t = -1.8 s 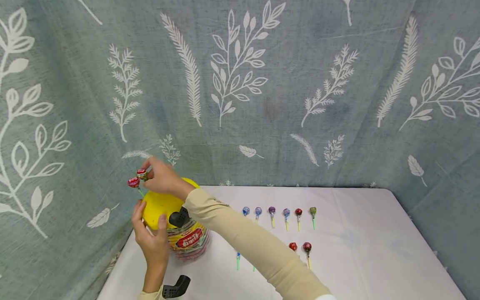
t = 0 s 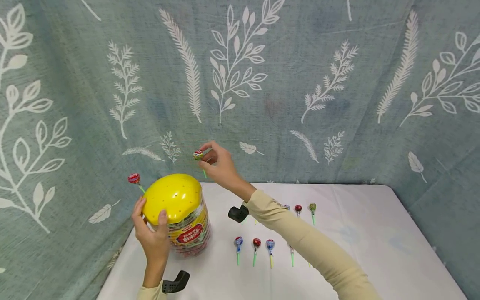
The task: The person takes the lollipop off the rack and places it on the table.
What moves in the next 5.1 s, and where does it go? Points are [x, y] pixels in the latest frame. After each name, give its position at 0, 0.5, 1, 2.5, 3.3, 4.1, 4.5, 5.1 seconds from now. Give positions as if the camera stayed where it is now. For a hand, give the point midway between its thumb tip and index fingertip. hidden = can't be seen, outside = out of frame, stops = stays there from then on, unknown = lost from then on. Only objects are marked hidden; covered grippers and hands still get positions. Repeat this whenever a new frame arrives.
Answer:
green-wrapped lollipop: [199, 156] [220, 162] [233, 173] [288, 210] [310, 225] [319, 242] stops
right hand: [190, 156] [210, 162] [224, 173] [278, 209] [300, 224] [310, 240] [310, 242] [299, 224]

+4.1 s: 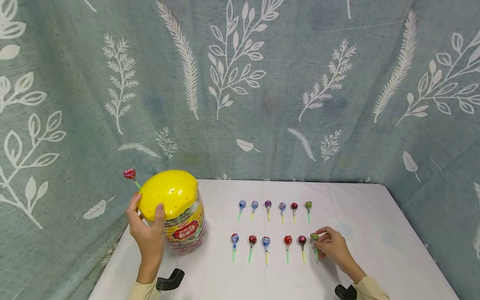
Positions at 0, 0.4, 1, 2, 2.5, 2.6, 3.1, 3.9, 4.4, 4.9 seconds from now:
right hand: [305, 237] [305, 240] [295, 222] [244, 194] [219, 184] [215, 183] [187, 177] [131, 170] [123, 177] [118, 170]

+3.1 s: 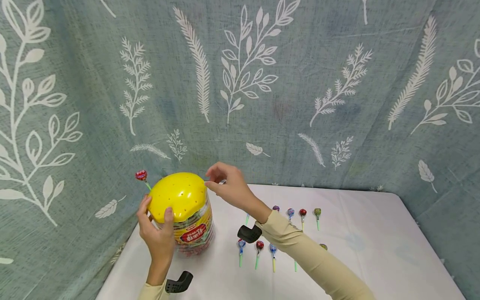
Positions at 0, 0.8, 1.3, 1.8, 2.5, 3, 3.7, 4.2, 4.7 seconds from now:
red-wrapped lollipop: [142, 176] [142, 176] [143, 177] [137, 169] [168, 171] [191, 172] [245, 171] [276, 183] [291, 193]
right hand: [198, 180] [143, 171] [135, 178] [131, 171] [167, 167] [187, 172] [235, 171] [266, 184] [282, 194]

